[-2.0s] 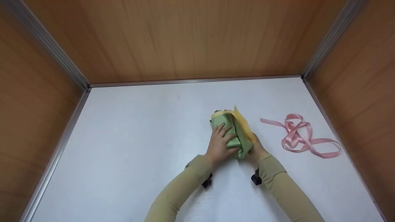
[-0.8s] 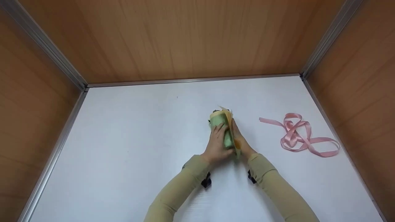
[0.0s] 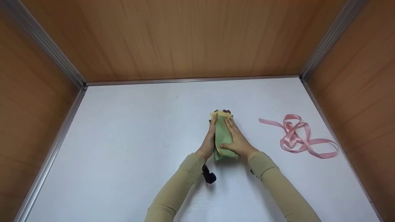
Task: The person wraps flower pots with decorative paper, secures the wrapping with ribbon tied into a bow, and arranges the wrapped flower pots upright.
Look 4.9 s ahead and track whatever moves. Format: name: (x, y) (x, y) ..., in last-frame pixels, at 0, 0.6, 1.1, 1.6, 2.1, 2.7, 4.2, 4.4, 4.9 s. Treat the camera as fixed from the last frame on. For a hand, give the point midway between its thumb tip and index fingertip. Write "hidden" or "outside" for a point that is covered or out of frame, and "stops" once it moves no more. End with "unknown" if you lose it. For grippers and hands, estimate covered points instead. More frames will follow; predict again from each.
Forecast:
flower pot wrapped in green and yellow paper: (223, 134) (224, 135) (224, 135) (223, 135) (223, 134) (222, 134) (222, 134) (222, 137) (222, 143)
left hand: (212, 118) (220, 128) (223, 136) (222, 142) (222, 142) (222, 144) (222, 146) (222, 150) (222, 156)

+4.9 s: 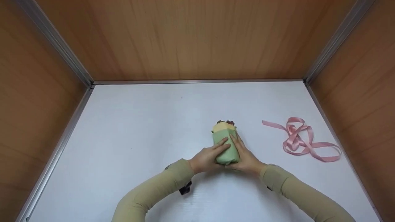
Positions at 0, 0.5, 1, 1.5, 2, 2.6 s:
right hand: (225, 150) (225, 151) (225, 151) (227, 151) (238, 140) (275, 134)

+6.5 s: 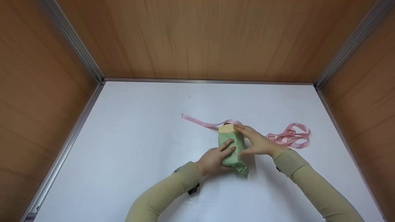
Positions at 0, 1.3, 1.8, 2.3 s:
left hand: (232, 158) (231, 158) (221, 135) (224, 121)
right hand: (232, 141) (228, 150) stops

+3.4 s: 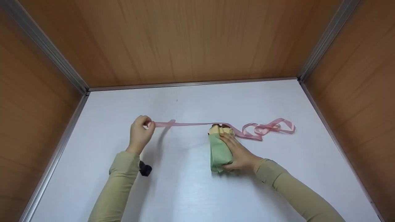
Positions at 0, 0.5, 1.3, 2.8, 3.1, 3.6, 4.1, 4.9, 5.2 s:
flower pot wrapped in green and yellow paper: (222, 149) (222, 149) (222, 149) (229, 156) (233, 164) (227, 172) (215, 143) (222, 143) (224, 144)
pink satin ribbon: (242, 135) (240, 135) (241, 143) stops
left hand: (149, 124) (129, 133) (209, 149) (225, 151) (228, 157) (222, 165) (206, 142) (214, 144) (218, 144)
right hand: (217, 152) (216, 152) (217, 152) (227, 145) (226, 152) (220, 156) (221, 136) (225, 139) (228, 138)

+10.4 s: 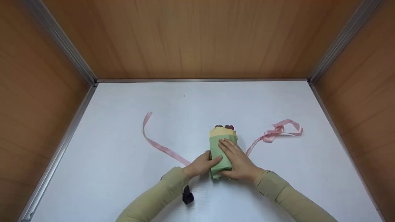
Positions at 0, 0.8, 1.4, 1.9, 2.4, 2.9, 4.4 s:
pink satin ribbon: (251, 149) (251, 149) (251, 149) (206, 156) (205, 158) (206, 157) (252, 140)
left hand: (218, 155) (221, 154) (184, 152) (174, 160) (151, 156) (154, 152) (253, 111)

